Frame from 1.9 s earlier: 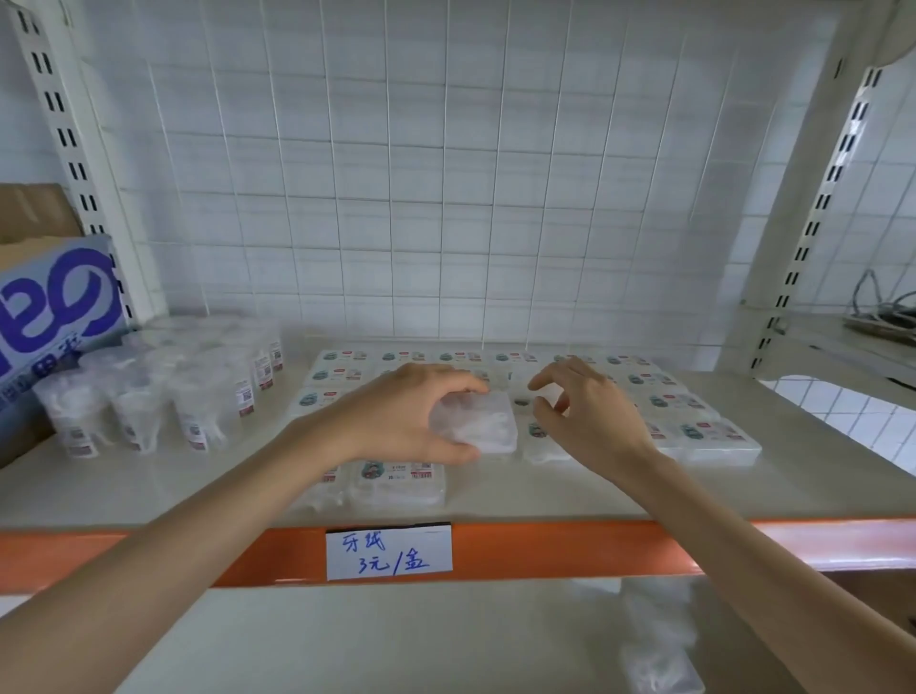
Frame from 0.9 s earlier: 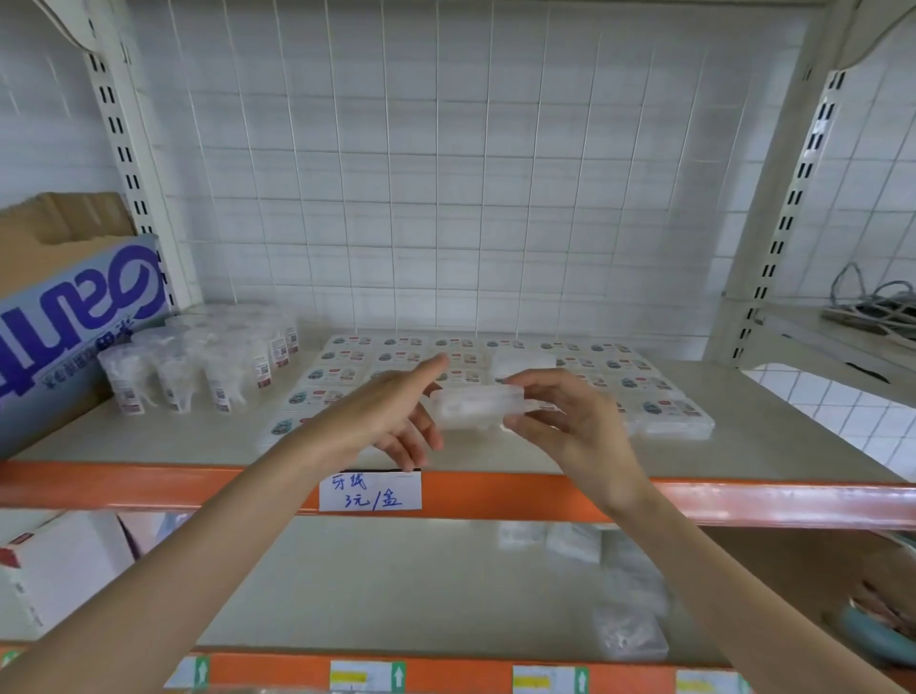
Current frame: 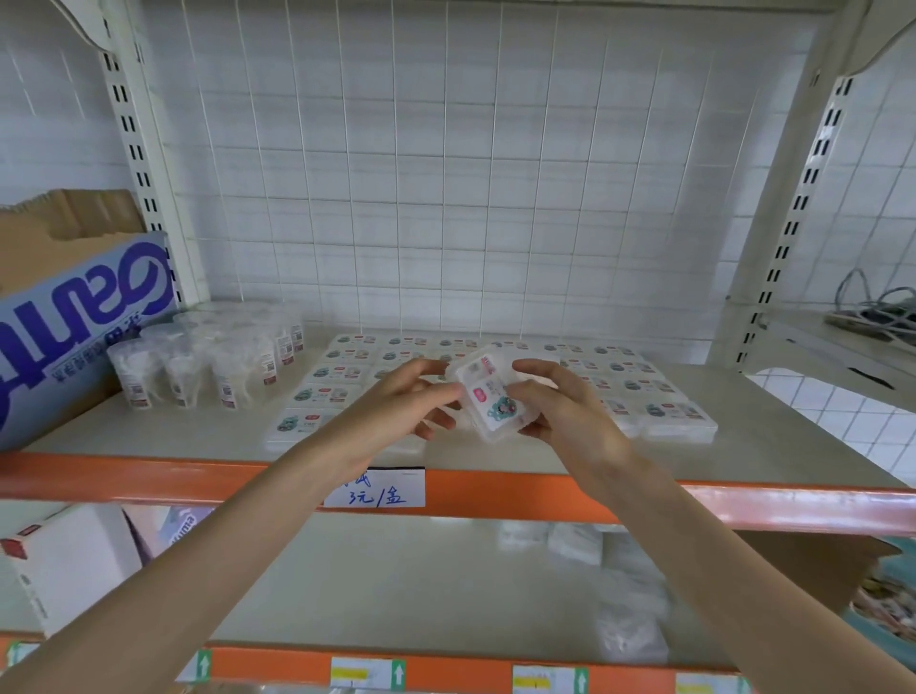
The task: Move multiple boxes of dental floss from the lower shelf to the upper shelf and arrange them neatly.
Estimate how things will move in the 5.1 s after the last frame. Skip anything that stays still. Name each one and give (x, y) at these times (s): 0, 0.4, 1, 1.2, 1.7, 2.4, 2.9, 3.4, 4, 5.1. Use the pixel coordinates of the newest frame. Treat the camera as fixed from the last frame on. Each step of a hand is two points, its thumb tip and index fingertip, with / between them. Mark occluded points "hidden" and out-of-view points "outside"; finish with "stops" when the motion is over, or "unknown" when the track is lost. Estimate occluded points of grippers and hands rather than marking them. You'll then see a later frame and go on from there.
clear dental floss box: (492, 392) (474, 392) (480, 423) (469, 441) (466, 436) (474, 437) stops
clear dental floss box: (526, 366) (526, 366) (526, 366) (526, 366) (526, 366) (526, 366) (526, 366) (524, 371) (500, 380) (504, 397)
left hand: (463, 384)/(462, 366) (450, 374)/(469, 364) (405, 414)/(418, 407) (411, 444)/(414, 431) (409, 445)/(412, 431) (432, 427)/(422, 416) (485, 390)/(471, 372) (484, 402)/(472, 386) (481, 362)/(485, 357) (473, 379)/(476, 386)
right hand: (508, 387)/(506, 368) (481, 408)/(502, 346) (486, 449)/(500, 418) (475, 464)/(485, 433) (469, 454)/(479, 427) (479, 413)/(486, 403) (539, 383)/(541, 356) (538, 387)/(542, 365) (524, 405)/(533, 359) (533, 411)/(528, 378)

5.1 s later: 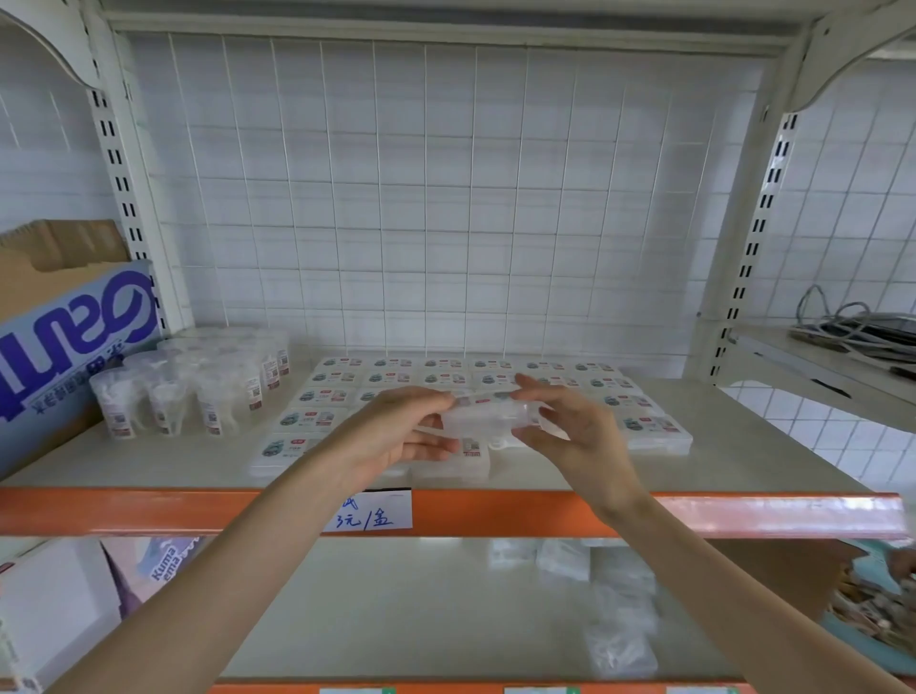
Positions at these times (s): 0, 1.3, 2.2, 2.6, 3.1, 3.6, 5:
clear dental floss box: (487, 416) (482, 414) (535, 454) (529, 457) stops
clear dental floss box: (621, 652) (621, 652) (621, 652) (621, 652) (621, 652) (621, 652) (568, 655)
left hand: (456, 400)/(460, 407) (459, 400)/(469, 393) (471, 464)/(460, 435) (461, 467)/(448, 448) (456, 467)/(447, 450) (476, 469)/(458, 426) (550, 663)/(561, 620)
right hand: (515, 430)/(509, 398) (516, 435)/(515, 401) (528, 480)/(533, 442) (519, 477)/(524, 443) (513, 473)/(520, 446) (547, 461)/(547, 437) (593, 677)/(576, 634)

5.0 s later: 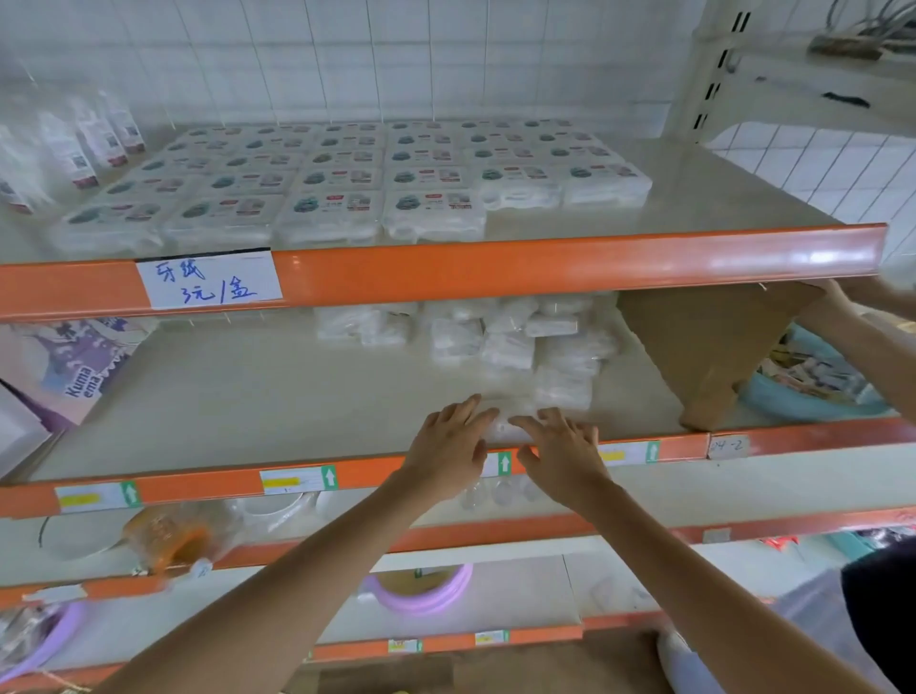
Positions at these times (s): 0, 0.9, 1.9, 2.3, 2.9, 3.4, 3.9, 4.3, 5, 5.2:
clear dental floss box: (501, 428) (436, 413) (408, 420) (405, 407) (348, 275) (354, 149) (350, 130) (398, 132) (387, 112) (390, 114)
clear dental floss box: (564, 386) (557, 402) (510, 407) (521, 393) (518, 247) (508, 146) (500, 139) hidden hidden hidden
left hand: (481, 435)/(495, 400) (428, 425)/(432, 398) (411, 442)/(411, 388) (407, 436)/(408, 372) (367, 324)/(374, 225) (372, 188)/(364, 97) (365, 166)/(359, 79) (407, 165)/(404, 66) (315, 57)/(336, 135) (342, 87)/(369, 136)
right hand: (523, 443)/(511, 411) (547, 409)/(548, 387) (503, 425)/(510, 388) (502, 419)/(507, 369) (508, 303)/(521, 232) (476, 158)/(500, 121) (485, 152)/(507, 125) (418, 93)/(431, 108) (429, 121)/(423, 77) (431, 129)/(425, 80)

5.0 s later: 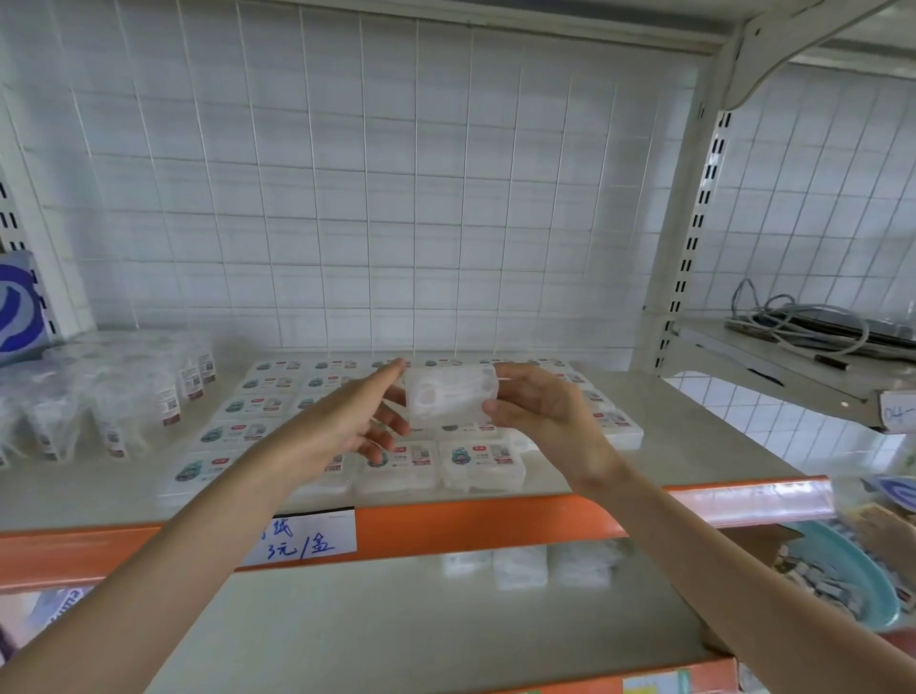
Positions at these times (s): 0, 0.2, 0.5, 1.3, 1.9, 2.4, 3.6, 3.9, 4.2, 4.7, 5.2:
clear dental floss box: (451, 393) (454, 393) (451, 393) (460, 385) (474, 405) (565, 429) (573, 468) stops
clear dental floss box: hidden hidden hidden hidden hidden (525, 394) (525, 394) (525, 394) (523, 393) (465, 390) (415, 385)
left hand: (405, 362)/(409, 406) (423, 381)/(433, 406) (427, 396)/(427, 382) (445, 397)/(448, 387) (443, 374)/(464, 371) (490, 456)/(487, 430) (493, 473)/(478, 451) (497, 471)/(481, 446) (501, 469)/(480, 426) (409, 376)/(414, 380) (398, 377)/(387, 366)
right hand: (487, 408)/(482, 377) (487, 412)/(484, 379) (498, 402)/(486, 373) (472, 379)/(477, 357) (472, 436)/(473, 385) (557, 452)/(568, 411) (570, 473)/(564, 452) (548, 412)/(550, 394) (515, 411)/(534, 380) (477, 411)/(487, 365) (427, 402)/(447, 350)

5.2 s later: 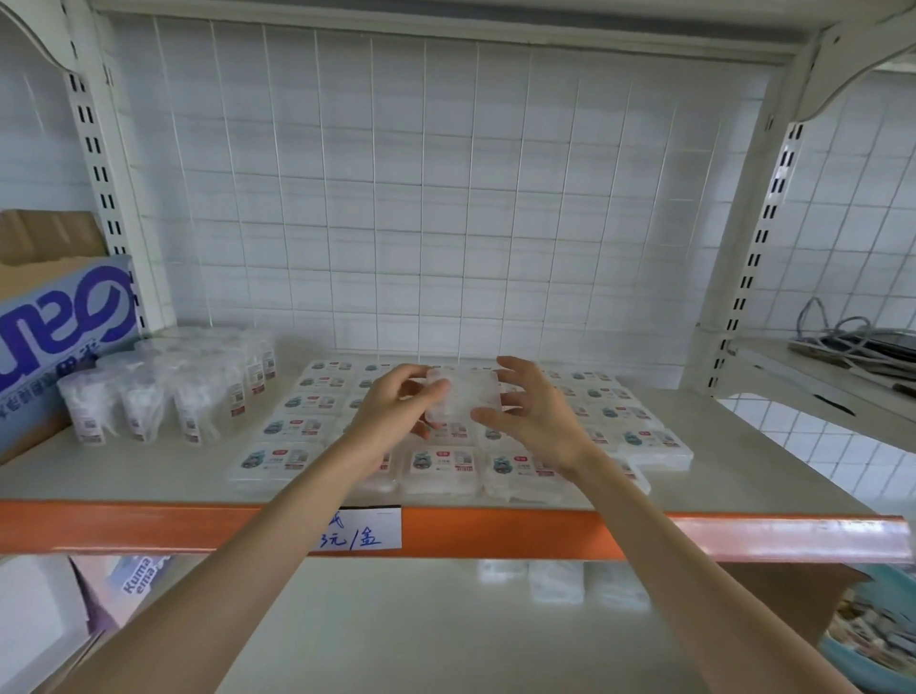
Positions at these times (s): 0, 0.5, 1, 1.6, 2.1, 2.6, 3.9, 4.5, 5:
clear dental floss box: (462, 392) (471, 387) (468, 388) (473, 404) (482, 396) (471, 398) (639, 428) (697, 478) (689, 481)
left hand: (445, 384)/(435, 372) (414, 357)/(437, 379) (438, 369)/(448, 377) (452, 403)/(453, 370) (475, 423)/(471, 388) (442, 388)/(457, 379) (604, 452)/(587, 410) (612, 485)/(601, 456) (615, 490)/(594, 459)
right hand: (473, 409)/(493, 360) (492, 393)/(495, 373) (494, 406)/(489, 372) (495, 388)/(488, 382) (494, 406)/(496, 378) (482, 396)/(494, 364) (625, 453)/(652, 409) (688, 496)/(704, 457) (692, 497)/(688, 463)

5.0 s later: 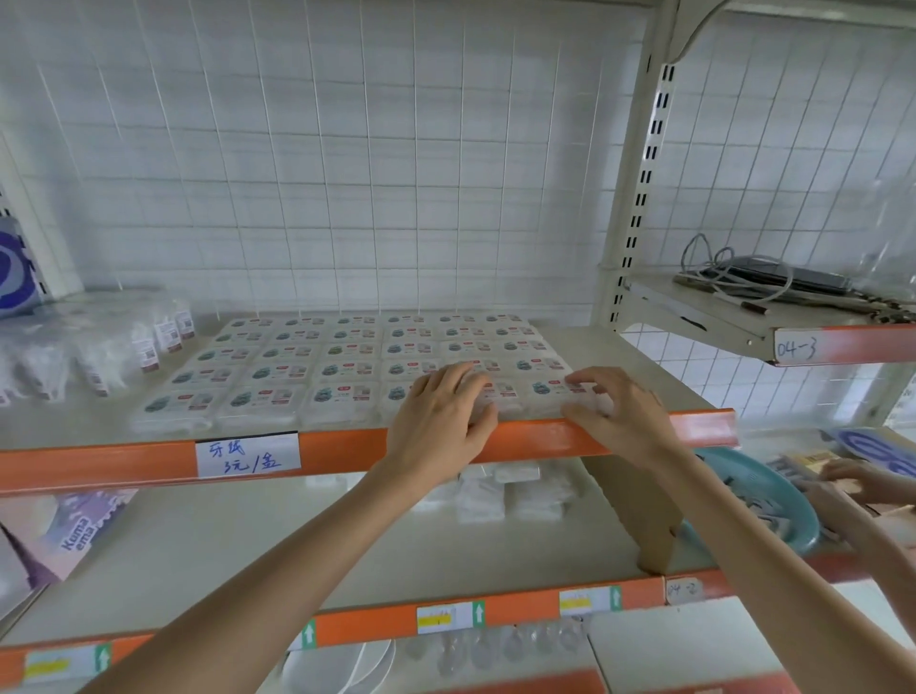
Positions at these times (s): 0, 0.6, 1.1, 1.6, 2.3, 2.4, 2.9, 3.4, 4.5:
clear dental floss box: hidden hidden (337, 459) (337, 459) (337, 459) (344, 460) (335, 493) (336, 542) (265, 587)
clear dental floss box: hidden hidden (407, 507) (407, 507) (422, 501) (424, 497) (400, 510) (375, 543) (314, 603)
left hand: (490, 404)/(481, 383) (422, 495)/(422, 446) (300, 642)/(308, 579) (310, 601)/(309, 551) (344, 475)/(330, 443) (346, 474)/(330, 449) (335, 512)/(326, 488) (336, 565)/(323, 537) (256, 610)/(255, 564)
right hand: (564, 407)/(565, 381) (562, 443)/(561, 415) (452, 573)/(442, 541) (414, 568)/(419, 527) (433, 512)/(426, 477) (437, 510)/(428, 482) (418, 519)/(408, 494) (376, 555)/(379, 527) (317, 609)/(334, 568)

